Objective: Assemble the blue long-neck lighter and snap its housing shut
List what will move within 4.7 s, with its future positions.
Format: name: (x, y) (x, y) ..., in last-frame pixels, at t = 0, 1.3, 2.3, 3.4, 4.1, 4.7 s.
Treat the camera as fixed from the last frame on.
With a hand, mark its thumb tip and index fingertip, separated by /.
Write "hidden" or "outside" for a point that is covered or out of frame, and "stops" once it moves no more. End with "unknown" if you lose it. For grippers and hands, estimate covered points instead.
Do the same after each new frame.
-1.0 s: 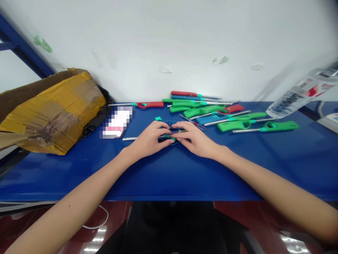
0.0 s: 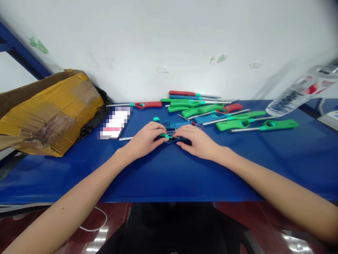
right hand: (178, 143)/(172, 139) (177, 144)/(172, 139) (180, 142)/(173, 136) (182, 141)/(178, 140) (181, 141)/(179, 141) (182, 139)/(180, 139)

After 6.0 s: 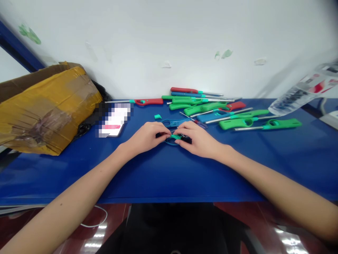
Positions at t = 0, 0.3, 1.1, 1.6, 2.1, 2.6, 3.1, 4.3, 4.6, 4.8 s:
left hand: (170, 136)/(172, 137) (170, 144)/(174, 138) (171, 138)/(171, 140) (171, 140)/(172, 141) (171, 140)/(172, 141) (172, 140)/(173, 141) (180, 152)/(176, 140) (176, 147)/(176, 139) (175, 145)/(178, 141) (175, 145)/(178, 142)
right hand: (177, 141)/(172, 138) (177, 141)/(171, 138) (179, 141)/(171, 140) (180, 142)/(175, 142) (179, 139)/(173, 139) (180, 140)/(174, 141) (181, 139)/(175, 141) (183, 142)/(176, 139) stops

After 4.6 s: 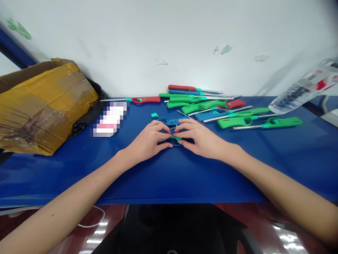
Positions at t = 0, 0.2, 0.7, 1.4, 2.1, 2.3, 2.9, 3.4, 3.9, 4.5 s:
left hand: (172, 144)/(175, 141) (172, 145)/(175, 141) (171, 143)/(173, 138) (171, 139)/(172, 138) (169, 137)/(171, 136) (171, 145)/(177, 139) (174, 144)/(168, 138) (175, 145)/(168, 140) (171, 143)/(168, 137) (168, 144)/(167, 143)
right hand: (180, 141)/(172, 142) (180, 141)/(172, 142) (183, 148)/(177, 135) (181, 148)/(178, 140) (179, 148)/(175, 139) (179, 148)/(176, 138) (177, 148)/(174, 140) (177, 147)/(172, 140) (177, 148)/(173, 140) (175, 142)/(174, 143)

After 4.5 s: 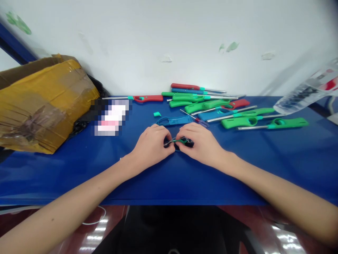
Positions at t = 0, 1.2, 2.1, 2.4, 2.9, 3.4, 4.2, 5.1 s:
left hand: (171, 144)/(169, 143) (172, 145)/(171, 144) (173, 145)/(173, 144) (172, 145)/(172, 145) (171, 139)/(174, 136) (172, 136)/(173, 137) (173, 144)/(177, 140) (169, 142)/(168, 141)
right hand: (179, 142)/(177, 143) (180, 144)/(179, 148) (181, 145)/(180, 149) (179, 146)/(176, 148) (184, 141)/(181, 135) (186, 143)/(179, 135) (184, 147)/(178, 137) (187, 145)/(177, 137)

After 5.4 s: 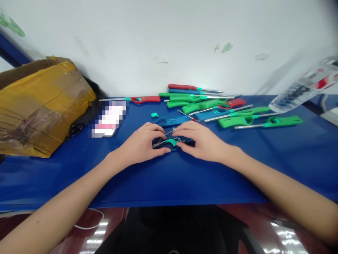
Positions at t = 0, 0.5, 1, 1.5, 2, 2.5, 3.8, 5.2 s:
left hand: (171, 152)/(167, 142) (171, 152)/(169, 146) (173, 154)/(169, 147) (173, 145)/(172, 140) (174, 143)/(177, 144) (172, 141)/(177, 140) (170, 140)/(174, 141) (172, 141)/(172, 142)
right hand: (178, 143)/(171, 138) (174, 144)/(172, 144) (174, 143)/(171, 145) (184, 147)/(175, 137) (191, 145)/(183, 137) (189, 145)/(183, 139) stops

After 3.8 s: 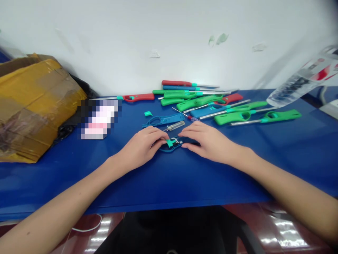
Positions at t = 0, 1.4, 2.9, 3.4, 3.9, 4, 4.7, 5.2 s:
left hand: (164, 140)/(168, 140) (165, 141)/(167, 142) (160, 140)/(166, 136) (169, 157)/(164, 141) (171, 153)/(166, 143) (170, 152)/(167, 144) (167, 151)/(166, 146) (171, 152)/(166, 143)
right hand: (183, 145)/(178, 138) (181, 145)/(176, 140) (181, 146)/(178, 139) (179, 147)/(176, 139) (168, 142)/(166, 143) (170, 144)/(168, 145) (169, 144)/(170, 146) (172, 137)/(168, 140)

